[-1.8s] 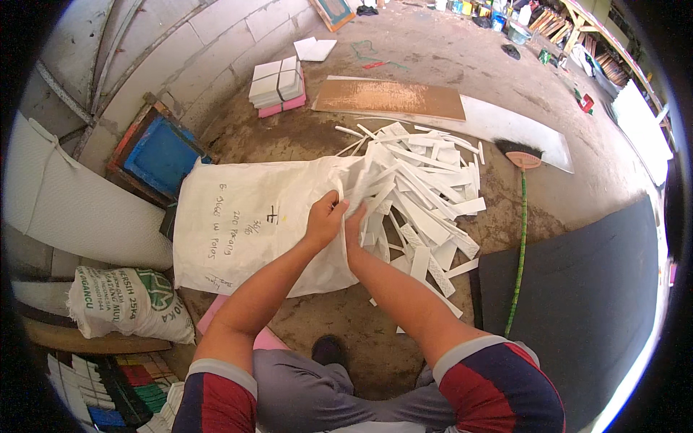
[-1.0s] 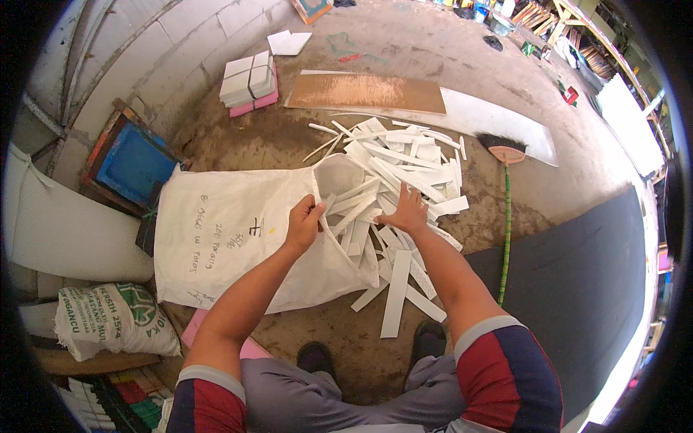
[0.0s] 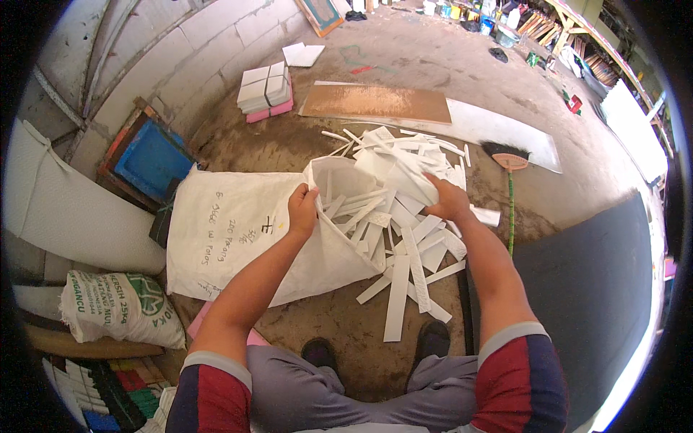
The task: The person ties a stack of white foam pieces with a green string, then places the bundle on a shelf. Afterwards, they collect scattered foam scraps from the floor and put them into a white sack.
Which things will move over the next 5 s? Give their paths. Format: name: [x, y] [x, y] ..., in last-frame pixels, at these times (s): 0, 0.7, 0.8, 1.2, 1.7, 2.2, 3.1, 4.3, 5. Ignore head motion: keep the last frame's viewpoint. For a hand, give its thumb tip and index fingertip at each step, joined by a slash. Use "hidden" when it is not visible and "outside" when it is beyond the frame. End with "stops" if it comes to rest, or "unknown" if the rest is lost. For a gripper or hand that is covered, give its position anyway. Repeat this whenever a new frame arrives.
white woven sack: [265, 233] [264, 231] [266, 231] [268, 232] [268, 232] [263, 233] [248, 231] [267, 232] [264, 235]
bunch of white foam scraps: [403, 173] [388, 194] [375, 199] hidden hidden hidden hidden hidden hidden
bunch of white foam scraps: hidden hidden hidden hidden [388, 192] [387, 206] [395, 213] hidden hidden
bunch of white foam strips: hidden hidden hidden hidden hidden hidden hidden [396, 289] [399, 271]
left hand: [316, 187]/[313, 199] [356, 222]/[353, 227] [356, 223]/[353, 230] [324, 199]/[324, 210] [329, 210]/[328, 218] [328, 211]/[323, 220] [310, 179]/[307, 192] [340, 205]/[333, 215] [333, 204]/[329, 214]
right hand: [429, 211]/[425, 174] [347, 233]/[338, 211] [328, 234]/[323, 214] [345, 234]/[340, 220] [389, 233]/[402, 190] [382, 232]/[397, 216] [424, 237]/[415, 223] [391, 290]/[404, 251] [403, 239]/[416, 225]

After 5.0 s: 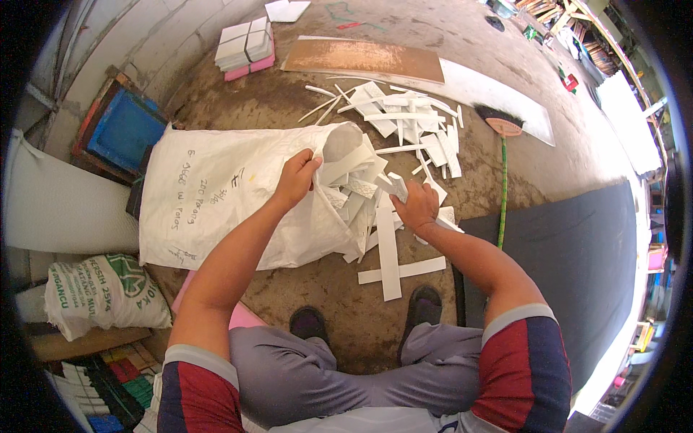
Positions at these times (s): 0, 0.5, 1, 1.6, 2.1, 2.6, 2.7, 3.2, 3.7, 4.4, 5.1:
white woven sack: [245, 196] [247, 197] [248, 197] [252, 196] [255, 193] [254, 195] [254, 195] [247, 193] [253, 188] [260, 190] [261, 187]
bunch of white foam strips: [390, 233] [384, 256] [394, 231] [429, 197] [428, 215] [426, 218] [430, 217] [363, 216] hidden hidden hidden
bunch of wide white foam pieces: hidden hidden hidden hidden hidden hidden hidden hidden [425, 196] [417, 196] [385, 169]
left hand: [319, 159]/[315, 170] [325, 163]/[318, 174] [325, 163]/[317, 175] [326, 164]/[319, 176] [327, 165]/[321, 177] [324, 161]/[320, 171] [323, 158]/[317, 170] [335, 175]/[328, 178] [329, 173]/[325, 184] [322, 149]/[323, 160] [297, 159]/[302, 162]
right hand: [395, 199]/[408, 184] [372, 244]/[396, 224] [408, 236]/[387, 216] [449, 199]/[432, 181] [433, 237]/[426, 201] [431, 240]/[427, 209] [424, 231]/[425, 200] [331, 192]/[325, 165] [302, 161]/[303, 154] [409, 194]/[439, 190] [379, 170]/[386, 161]

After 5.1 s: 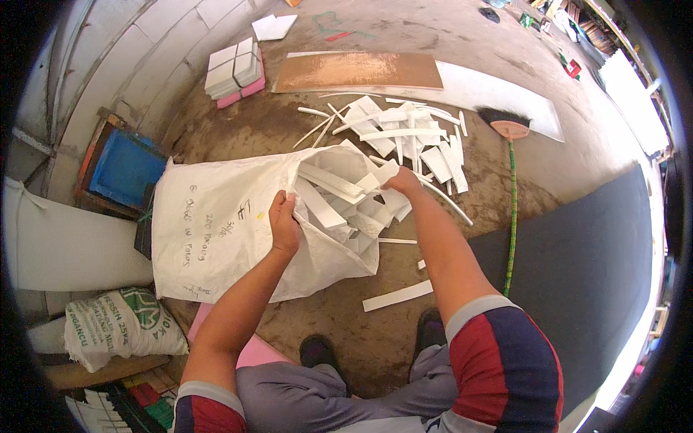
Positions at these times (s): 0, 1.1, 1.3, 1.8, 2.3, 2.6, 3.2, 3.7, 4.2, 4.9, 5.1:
bunch of wide white foam pieces: [388, 193] [426, 221] [457, 191] [456, 170] [409, 206] hidden hidden hidden hidden hidden hidden
small stack of white foam strips: hidden hidden hidden hidden hidden hidden hidden [395, 204] [405, 194] [407, 211] [413, 197]
left hand: [291, 195]/[297, 198] [299, 186]/[301, 197] [303, 184]/[306, 196] [299, 178]/[304, 189] [311, 177]/[315, 188] [342, 205]/[340, 210] [305, 181]/[310, 191] [305, 178]/[310, 186] [317, 186]/[321, 197] [324, 194]/[327, 205] [332, 194]/[333, 205]
right hand: [384, 189]/[392, 177] [434, 222]/[430, 209] [460, 189]/[458, 183] [462, 168]/[458, 157] [421, 198]/[419, 186] [326, 212]/[325, 206] [374, 191]/[377, 184] [414, 214]/[413, 203] [415, 224]/[430, 201] [422, 230]/[424, 216] [428, 223]/[431, 208]

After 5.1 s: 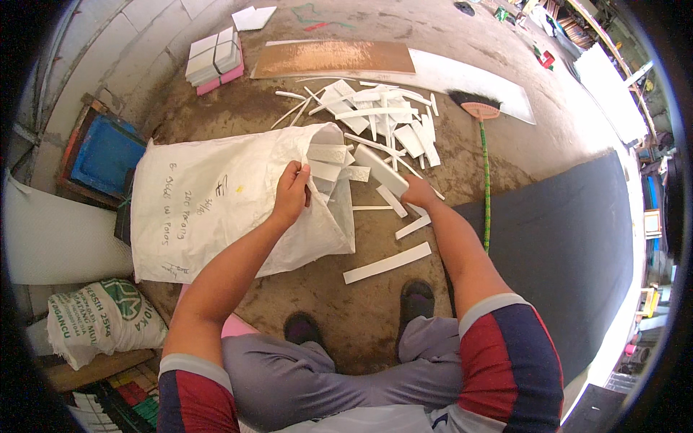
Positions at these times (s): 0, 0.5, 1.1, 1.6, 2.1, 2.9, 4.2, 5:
white woven sack: [240, 204] [236, 206] [239, 204] [236, 204] [229, 206] [239, 207] [221, 212] [185, 215]
small stack of white foam strips: [384, 174] [378, 178] [387, 239] [381, 189] hidden hidden hidden hidden
long white foam strip: [388, 263] [388, 263] [388, 263] [388, 263] [388, 263] [382, 268] [336, 134] hidden
left hand: [307, 165]/[309, 176] [304, 167]/[306, 177] [298, 168]/[300, 178] [295, 165]/[298, 175] [300, 176]/[296, 185] [316, 175]/[312, 186] [284, 158]/[287, 170] [246, 136]/[251, 143]
right hand: [400, 199]/[403, 184] [392, 208]/[398, 200] [423, 233]/[406, 221] [418, 201]/[411, 186] [298, 180]/[296, 168] [394, 267]/[389, 257] [356, 154]/[360, 145] [280, 156]/[277, 145]

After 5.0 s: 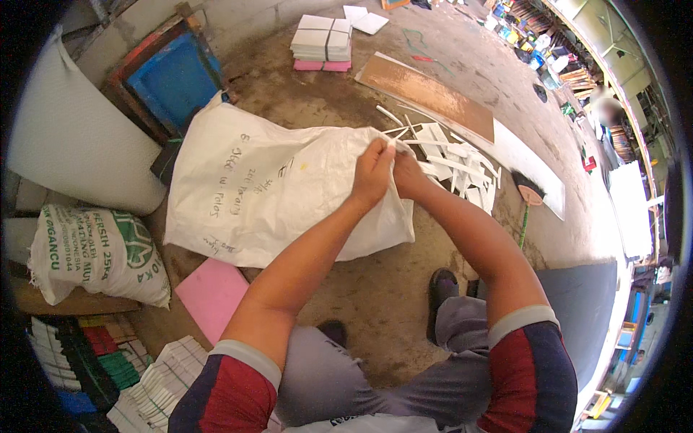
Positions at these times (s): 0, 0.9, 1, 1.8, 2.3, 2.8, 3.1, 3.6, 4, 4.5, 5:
white woven sack: [279, 191] [375, 167] [381, 166] [371, 175] [367, 177] [375, 173] [384, 169] [374, 169] [376, 170] [377, 169] [362, 176]
bunch of white foam scraps: [455, 162] [455, 162] [451, 164] [444, 179] [440, 183] [449, 170] [408, 177] hidden hidden hidden hidden
bunch of flat white foam offcuts: hidden hidden hidden hidden hidden hidden [445, 184] [445, 184] [426, 186] [426, 189] [458, 175]
left hand: [387, 148]/[385, 156] [411, 141]/[412, 151] [412, 146]/[414, 155] [412, 161]/[413, 170] [425, 159]/[411, 172] [424, 147]/[411, 165] [433, 162]/[418, 174] [404, 144]/[398, 161] [406, 146]/[401, 162] [409, 147]/[406, 162] [405, 143]/[402, 158]
right hand: [384, 173]/[382, 161] [459, 173]/[474, 148] [456, 177]/[472, 154] [441, 184]/[462, 177] [447, 184]/[456, 183] [452, 172]/[461, 170] [369, 197]/[373, 185] [400, 197]/[402, 199] [414, 174]/[422, 176] [410, 178]/[412, 176] [458, 183]/[455, 173]

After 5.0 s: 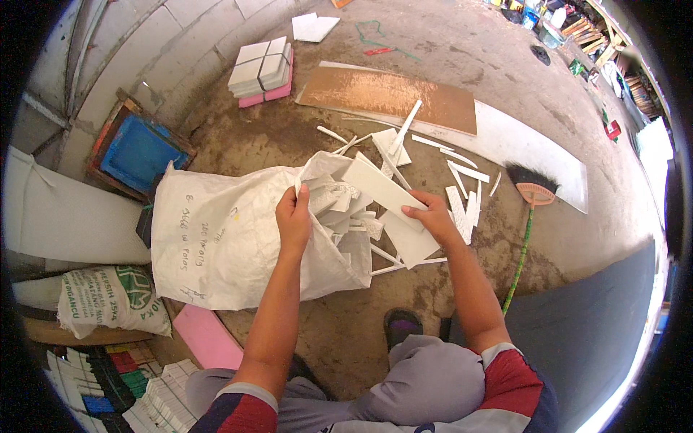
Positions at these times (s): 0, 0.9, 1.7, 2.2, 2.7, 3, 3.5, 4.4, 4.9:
white woven sack: [254, 236] [260, 228] [265, 220] [260, 225] [247, 232] [241, 230] [242, 231] [283, 225] [285, 224]
bunch of thin foam strips and scraps: [394, 145] [394, 145] [390, 141] [400, 151] [341, 265] [326, 244] [327, 240] hidden hidden
left hand: [305, 185]/[307, 203] [322, 200]/[325, 206] [319, 200]/[316, 217] [307, 191]/[310, 206] [275, 182]/[280, 199] [268, 192]/[275, 203] [299, 206]/[307, 211] [350, 203]/[342, 221] [348, 203]/[346, 218]
right hand: [405, 208]/[406, 194] [312, 212]/[310, 198] [384, 160]/[400, 143] [394, 182]/[405, 156] [376, 282]/[348, 260] [369, 258]/[338, 240] [341, 229]/[317, 207] [440, 219]/[458, 207] [447, 213]/[468, 209]

